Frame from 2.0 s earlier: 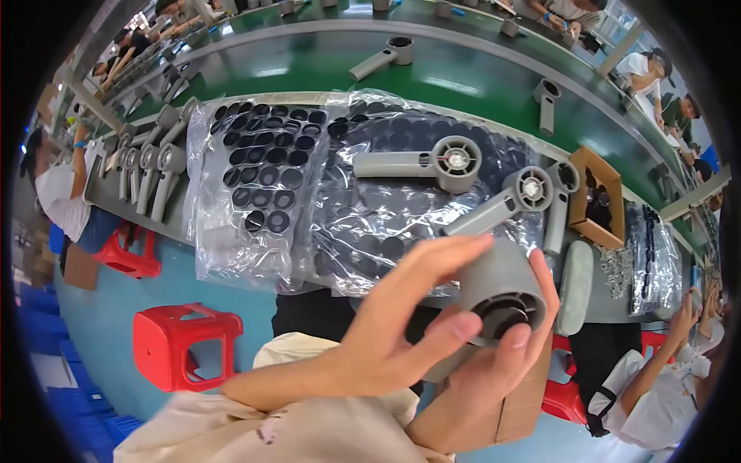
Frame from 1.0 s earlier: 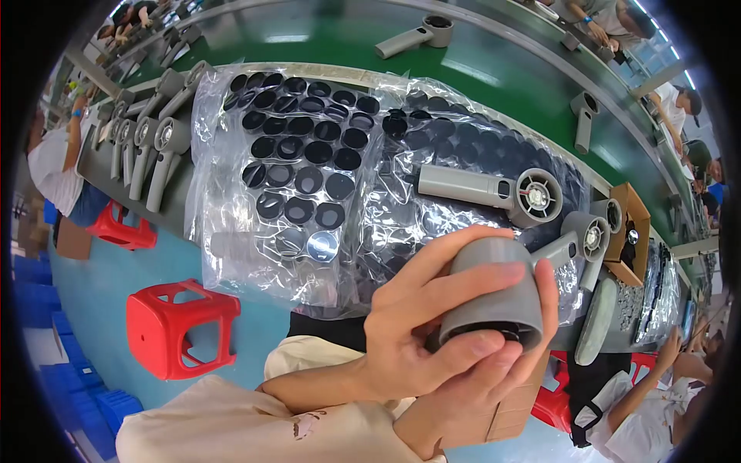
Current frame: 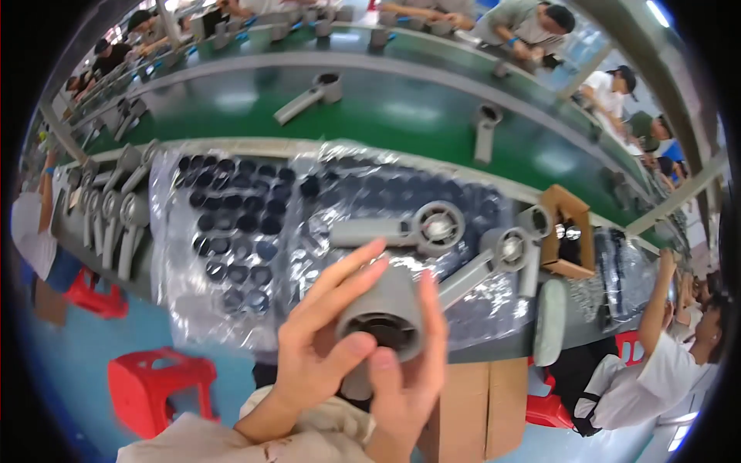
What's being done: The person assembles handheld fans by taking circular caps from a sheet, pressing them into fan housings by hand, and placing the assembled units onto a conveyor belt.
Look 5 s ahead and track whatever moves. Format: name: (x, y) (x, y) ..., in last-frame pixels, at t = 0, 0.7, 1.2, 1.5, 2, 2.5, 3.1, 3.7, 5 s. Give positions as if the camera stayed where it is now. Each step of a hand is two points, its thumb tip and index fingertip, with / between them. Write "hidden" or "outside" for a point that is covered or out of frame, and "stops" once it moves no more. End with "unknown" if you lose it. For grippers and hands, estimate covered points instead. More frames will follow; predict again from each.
grey handheld fan housing: (380, 322) (398, 340) (431, 264) (451, 271) (379, 255) (331, 321) (348, 310) (381, 345) (359, 342)
left hand: (378, 339)/(381, 264) (388, 374)/(398, 311) (409, 396)/(377, 302) (407, 390)/(384, 292) (360, 329)/(359, 259) (390, 401)/(368, 258) (395, 357)/(384, 267) (413, 396)/(397, 308) (355, 363)/(375, 296)
right hand: (373, 343)/(427, 275) (402, 378)/(451, 296) (434, 378)/(478, 295) (429, 383)/(449, 308) (373, 349)/(440, 280) (402, 376)/(454, 295) (415, 373)/(459, 302) (419, 391)/(432, 304) (369, 377)/(420, 289)

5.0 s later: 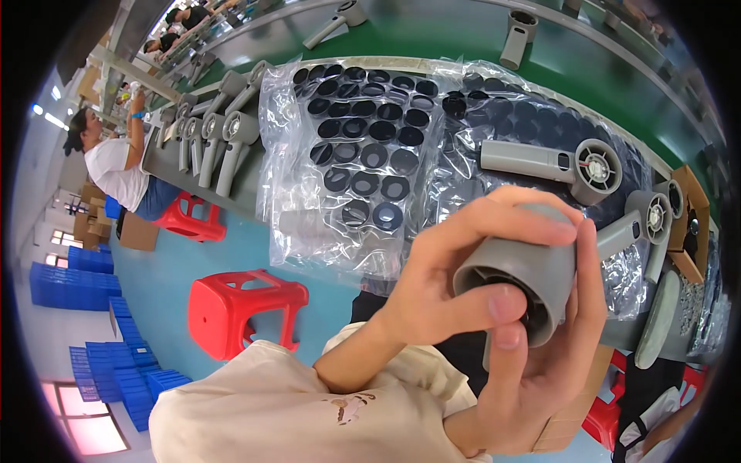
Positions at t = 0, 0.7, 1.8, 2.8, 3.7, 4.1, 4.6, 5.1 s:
grey handheld fan housing: (515, 278) (491, 264) (504, 251) (539, 296) (477, 37) (466, 30) stops
grey handheld fan housing: (556, 166) (556, 166) (556, 166) (556, 166) (556, 166) (556, 166) (593, 167) (580, 149)
left hand: (511, 305)/(549, 219) (491, 285)/(508, 201) (437, 275)/(457, 258) (480, 374)/(506, 248) (519, 12)/(512, 18) (524, 34)/(513, 22) (539, 184)/(539, 151) (542, 186)/(529, 138)
right hand: (522, 326)/(582, 227) (480, 334)/(539, 219) (434, 336)/(451, 326) (448, 379)/(445, 368) (635, 378)/(632, 374) (678, 305)/(684, 300) (676, 296)/(679, 296) (679, 292)/(682, 294)

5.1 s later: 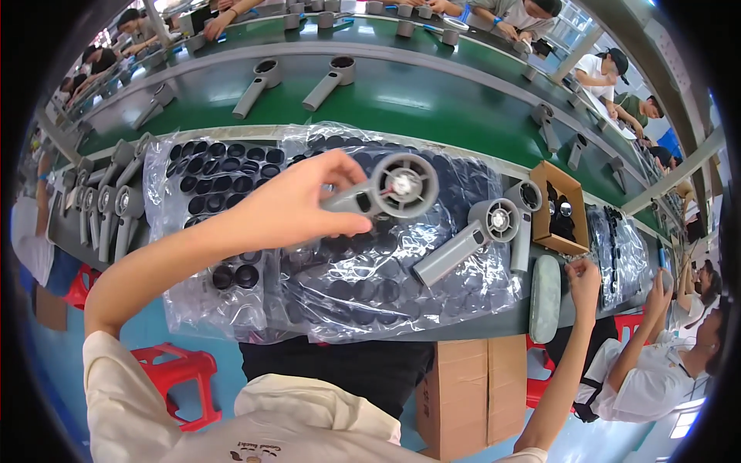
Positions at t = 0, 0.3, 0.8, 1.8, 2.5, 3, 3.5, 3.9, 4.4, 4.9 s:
grey handheld fan housing: (368, 196) (351, 210) (360, 200) hidden (354, 204) stops
grey handheld fan housing: (544, 125) (544, 125) (544, 125) (518, 107) (361, 402) (240, 399) (249, 352) (296, 394) (174, 280) (190, 246)
left hand: (366, 226)/(357, 187) (362, 231)/(355, 200) (353, 222)/(350, 196) (519, 112)/(514, 110) (362, 432)/(376, 412) (264, 449)/(252, 443) (253, 409)/(248, 391) (302, 433)/(274, 370) (204, 315)/(165, 263) (215, 284)/(196, 230)
right hand: (569, 267)/(572, 268) (570, 266)/(575, 269) (567, 267)/(570, 266) (570, 273)/(575, 266) (578, 357)/(584, 345) (272, 438)/(243, 442) (255, 389)/(248, 382) (301, 415)/(338, 415) (304, 275)/(299, 267) (312, 165)/(315, 152)

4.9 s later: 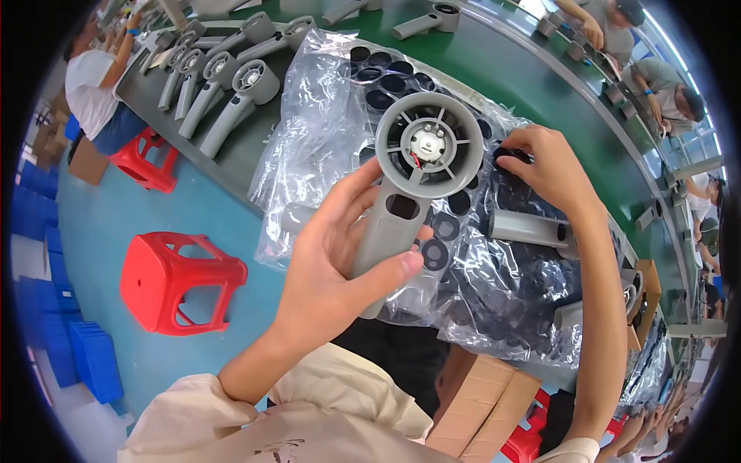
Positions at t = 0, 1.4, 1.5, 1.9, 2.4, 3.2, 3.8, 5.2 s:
grey handheld fan housing: (408, 194) (449, 245) (474, 278) (496, 308) (521, 334) (516, 314) (511, 313) (522, 322)
black circular cap: (509, 156) (580, 164) (580, 214) (578, 345) (583, 359) hidden hidden (526, 347)
left hand: (422, 260)/(392, 167) (442, 292)/(422, 198) (456, 314)/(443, 223) (485, 370)/(449, 259) (484, 390)/(472, 289) (480, 372)/(459, 269) (480, 374)/(464, 270) (513, 360)/(536, 297)
right hand: (507, 158)/(512, 145) (563, 168)/(570, 144) (567, 219)/(583, 185) (565, 374)/(606, 322) (521, 375)/(598, 332) (537, 345)/(580, 307) (535, 338)/(579, 296) (531, 359)/(560, 284)

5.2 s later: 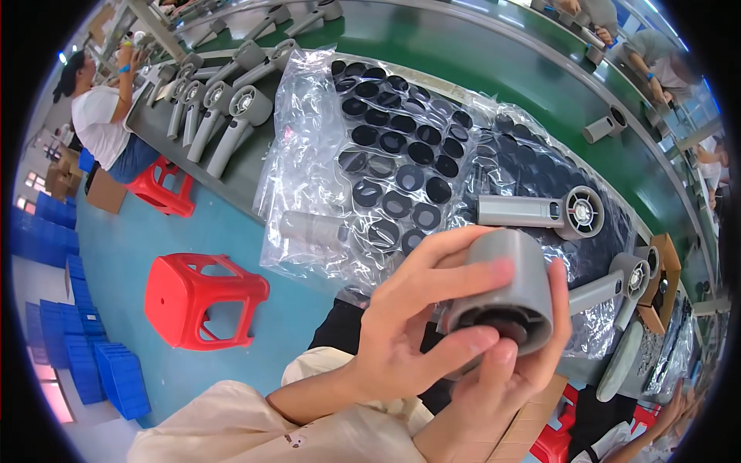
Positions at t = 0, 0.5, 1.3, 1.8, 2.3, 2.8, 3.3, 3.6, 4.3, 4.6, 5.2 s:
grey handheld fan housing: (498, 301) (484, 310) (491, 296) (498, 309) (486, 292) (408, 295) (415, 281) (438, 274) (470, 326) (464, 301) (466, 335)
black circular cap: (505, 328) (502, 331) (499, 337) (525, 347) (545, 354) (470, 378) (481, 359) (485, 350) (480, 316) (478, 302) (467, 327)
left hand: (491, 342)/(503, 270) (488, 366)/(482, 293) (482, 352)/(486, 244) (514, 335)/(533, 303) (498, 397)/(497, 270) (446, 444)/(472, 265) (467, 396)/(464, 246) (483, 361)/(486, 230) (459, 397)/(489, 301) (461, 307)/(481, 252) (440, 287)/(486, 234)
right hand: (507, 339)/(549, 262) (501, 357)/(540, 268) (506, 344)/(535, 258) (538, 349)/(550, 280) (566, 364)/(593, 293) (484, 406)/(528, 303) (480, 375)/(524, 288) (495, 362)/(557, 278) (504, 398)/(534, 294) (483, 315)/(513, 247) (450, 364)/(545, 277)

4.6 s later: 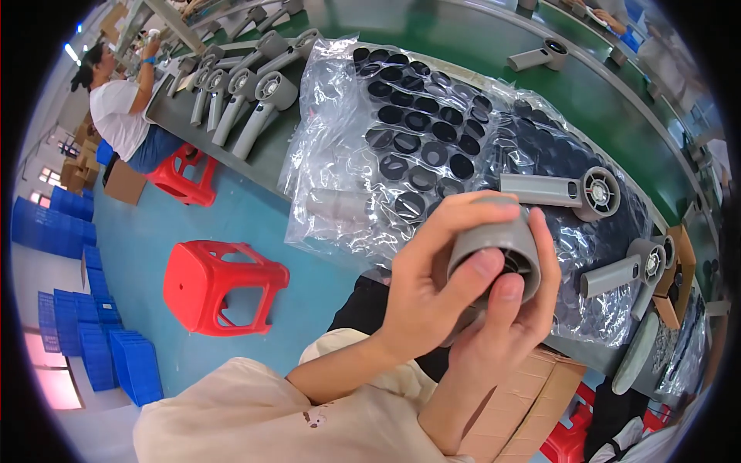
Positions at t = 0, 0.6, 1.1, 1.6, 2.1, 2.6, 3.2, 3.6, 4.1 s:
grey handheld fan housing: (565, 192) (565, 192) (565, 192) (565, 192) (565, 192) (577, 187) (594, 211) (542, 335) (514, 362)
grey handheld fan housing: (626, 271) (626, 271) (626, 271) (626, 271) (668, 348) (649, 364) (660, 355) stops
grey handheld fan housing: (491, 266) (494, 297) (489, 240) (538, 54) (526, 57) stops
black circular cap: (505, 266) (496, 288) (519, 210) (550, 40) (535, 43) (533, 42) (533, 42) (533, 42) hidden
clear plastic sheet: (562, 214) (562, 214) (562, 214) (562, 214) (562, 214) (562, 214) (562, 214) (557, 234) (562, 234)
left hand: (489, 267)/(507, 215) (470, 240)/(511, 197) (518, 256)/(494, 179) (553, 69)/(538, 35) (534, 63)/(516, 42) (569, 205)/(593, 155) (581, 247)/(618, 173) (537, 377)/(576, 297) (545, 356)/(555, 314)
right hand: (510, 278)/(536, 217) (479, 326)/(568, 241) (559, 317)/(601, 255) (608, 255)/(636, 234) (649, 364)/(657, 356) (635, 377)/(642, 370) (654, 368)/(660, 359) (619, 293)/(630, 289) (640, 272)/(642, 278)

